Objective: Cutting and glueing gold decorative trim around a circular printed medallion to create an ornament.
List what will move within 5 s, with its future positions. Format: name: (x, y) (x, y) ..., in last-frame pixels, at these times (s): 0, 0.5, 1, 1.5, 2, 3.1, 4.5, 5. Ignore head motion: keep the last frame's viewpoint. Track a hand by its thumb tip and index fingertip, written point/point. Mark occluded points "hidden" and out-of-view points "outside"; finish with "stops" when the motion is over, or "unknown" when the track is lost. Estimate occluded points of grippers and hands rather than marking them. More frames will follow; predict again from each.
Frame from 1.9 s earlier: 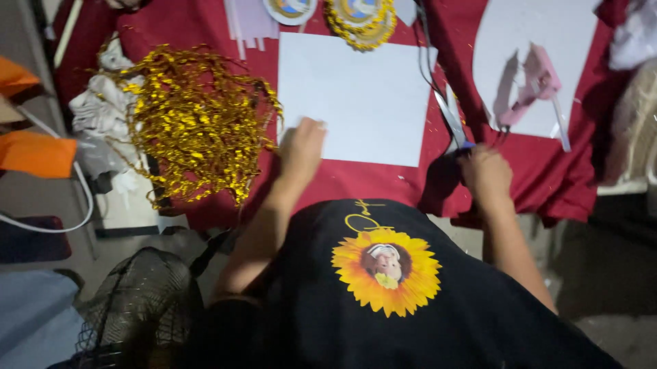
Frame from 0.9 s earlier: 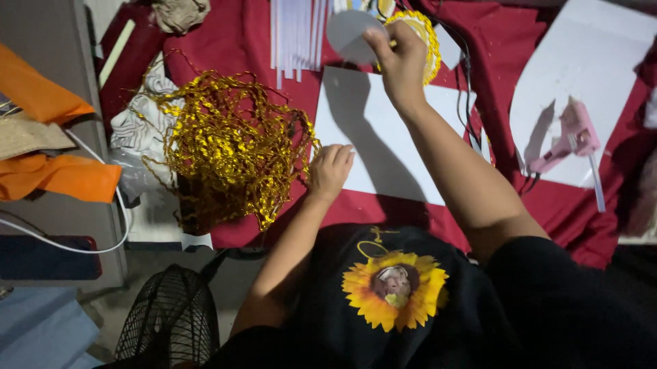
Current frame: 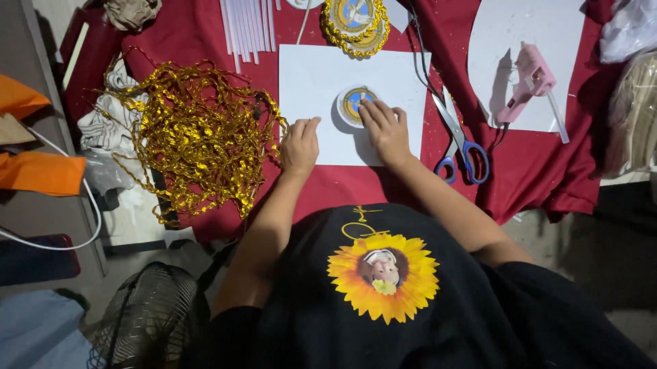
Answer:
pink hot glue gun: (530, 80) (530, 80) (543, 68) (565, 48) (560, 37) (422, 68) (416, 59) (410, 58)
left hand: (313, 128)/(315, 120) (340, 129)/(344, 113) (345, 132)/(346, 114) (334, 124)/(337, 114) (330, 122)/(335, 111) (358, 121)/(362, 106) stops
right hand: (370, 124)/(363, 106) (354, 141)/(356, 113) (526, 87)/(555, 83) (539, 62)/(542, 58) (536, 53)/(541, 50) (422, 83)/(424, 80) (415, 75)/(418, 75) (410, 72)/(414, 76)

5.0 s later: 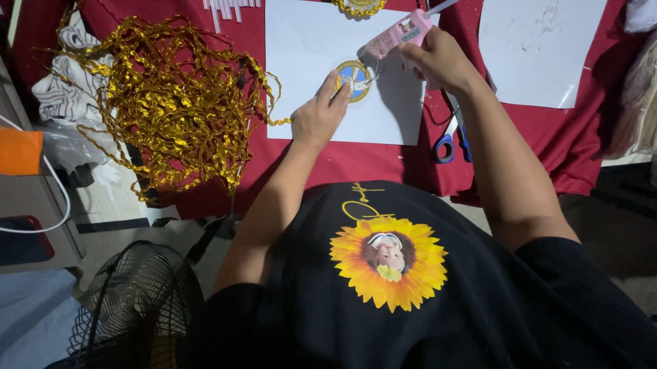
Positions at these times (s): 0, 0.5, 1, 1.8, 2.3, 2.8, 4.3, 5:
round printed dove medallion: (352, 81) (352, 81) (351, 81) (351, 80) (351, 80) (356, 79) (363, 101) (363, 101)
pink hot glue gun: (399, 36) (391, 34) (383, 35) (375, 40) (522, 36) (578, 41) (584, 58) (584, 58)
gold wavy trim strand: (270, 107) (270, 107) (270, 107) (270, 107) (270, 107) (270, 107) (293, 117) (364, 72)
left hand: (344, 102)/(347, 84) (343, 101)/(347, 83) (343, 101)/(347, 83) (343, 100)/(346, 83) (351, 107)/(346, 84) (353, 111)/(346, 86) (321, 69)/(355, 78) (364, 72)/(364, 76)
right hand: (402, 47)/(407, 51) (395, 47)/(402, 50) (389, 46)/(396, 49) (379, 52)/(387, 38) (516, 47)/(501, 37) (554, 46)/(564, 46) (398, 68)/(399, 66) (433, 40)/(430, 50)

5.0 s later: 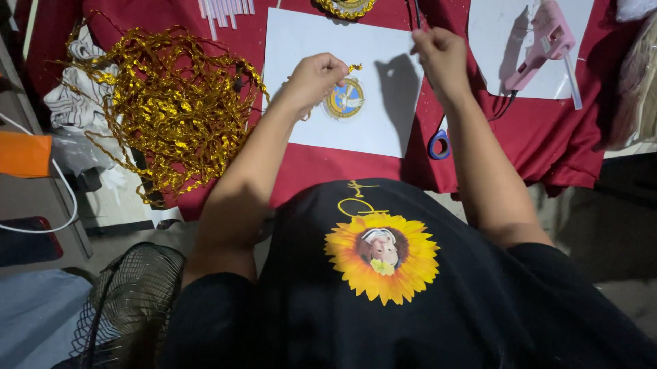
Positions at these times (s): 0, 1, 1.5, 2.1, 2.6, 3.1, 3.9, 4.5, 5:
gold wavy trim strand: (347, 70) (305, 64) (307, 63) (301, 64) (295, 66) (294, 66) stops
left hand: (347, 70)/(347, 74) (359, 73)/(358, 72) (358, 70)/(358, 71) (354, 63)/(353, 62) (345, 66)/(343, 68) (346, 66)/(342, 70) (342, 67)/(336, 69) (346, 61)/(341, 66) (340, 69)/(336, 71)
right hand: (414, 37)/(412, 48) (372, 108)/(368, 88) (373, 104)/(368, 82) (373, 105)/(367, 81) (374, 105)/(366, 81) (370, 97)/(364, 78) (371, 89)/(363, 75) (370, 92)/(354, 71) (371, 92)/(355, 72)

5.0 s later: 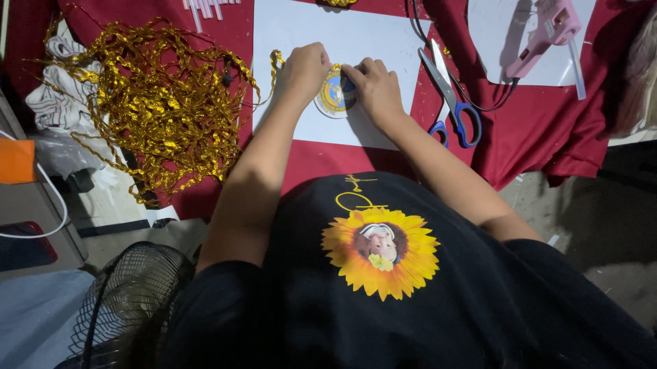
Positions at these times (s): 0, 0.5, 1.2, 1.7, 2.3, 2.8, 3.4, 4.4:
left hand: (328, 63)/(324, 64) (328, 68)/(321, 67) (327, 64)/(322, 64) (327, 66)/(321, 67) (332, 93)/(334, 70) (331, 90)/(337, 66) (332, 92)/(342, 67) (303, 102)/(301, 101)
right hand: (361, 86)/(344, 65) (360, 81)/(347, 65) (349, 91)/(341, 74) (413, 45)/(415, 52) (358, 94)/(346, 77) (394, 59)/(394, 53) (374, 77)/(370, 74) (411, 40)/(410, 61)

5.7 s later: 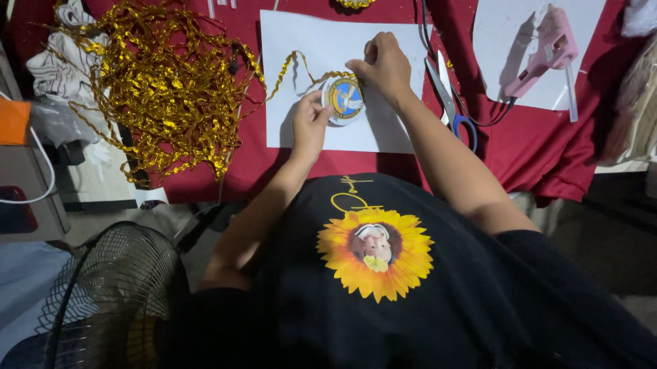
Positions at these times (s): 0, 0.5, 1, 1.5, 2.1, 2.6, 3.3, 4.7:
round printed dove medallion: (343, 98) (331, 99) (301, 78) (309, 79) (320, 87) (330, 80) (330, 79) (312, 85)
gold wavy trim strand: (295, 54) (295, 54) (278, 55) (294, 43) (310, 48) (306, 44) (303, 41) (289, 52)
left hand: (332, 108)/(324, 93) (315, 103)/(311, 92) (293, 91)/(299, 72) (303, 80)/(325, 77) (313, 83)/(333, 83) (317, 81)/(321, 63) (311, 79)/(310, 59) (301, 84)/(303, 64)
right hand: (348, 63)/(374, 59) (359, 68)/(368, 54) (359, 61)/(355, 51) (361, 55)/(367, 68) (371, 33)/(371, 31) (361, 67)/(351, 68) (358, 69)/(356, 74) (392, 69)/(404, 40)

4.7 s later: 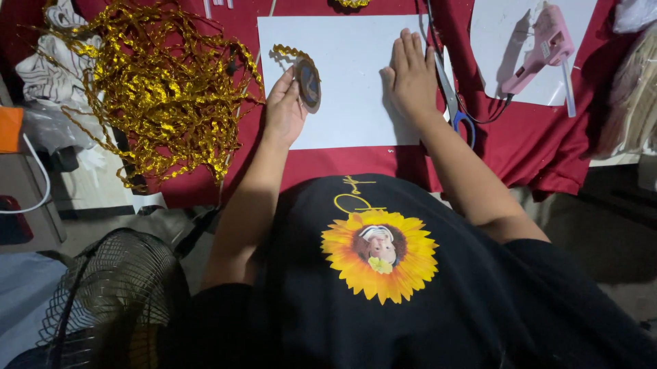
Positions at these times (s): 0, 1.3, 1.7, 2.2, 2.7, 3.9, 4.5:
round printed dove medallion: (308, 84) (336, 37) (347, 91) (378, 63) (449, 11) (343, 70) (343, 70)
gold wavy trim strand: (285, 51) (364, 18) (288, 76) (310, 75) (330, 58) (318, 90) (307, 76)
left hand: (297, 83)/(299, 63) (328, 7)/outside (339, 78)/(342, 68) (351, 82)/(350, 79) (321, 80)/(317, 73) (370, 155)/(377, 124) (313, 93)/(313, 92)
right hand: (388, 67)/(400, 37) (416, 35)/(407, 41) (409, 57)/(404, 68) (387, 69)/(390, 54) (466, 11)/outside (381, 85)/(388, 90) (355, 106)/(345, 92)

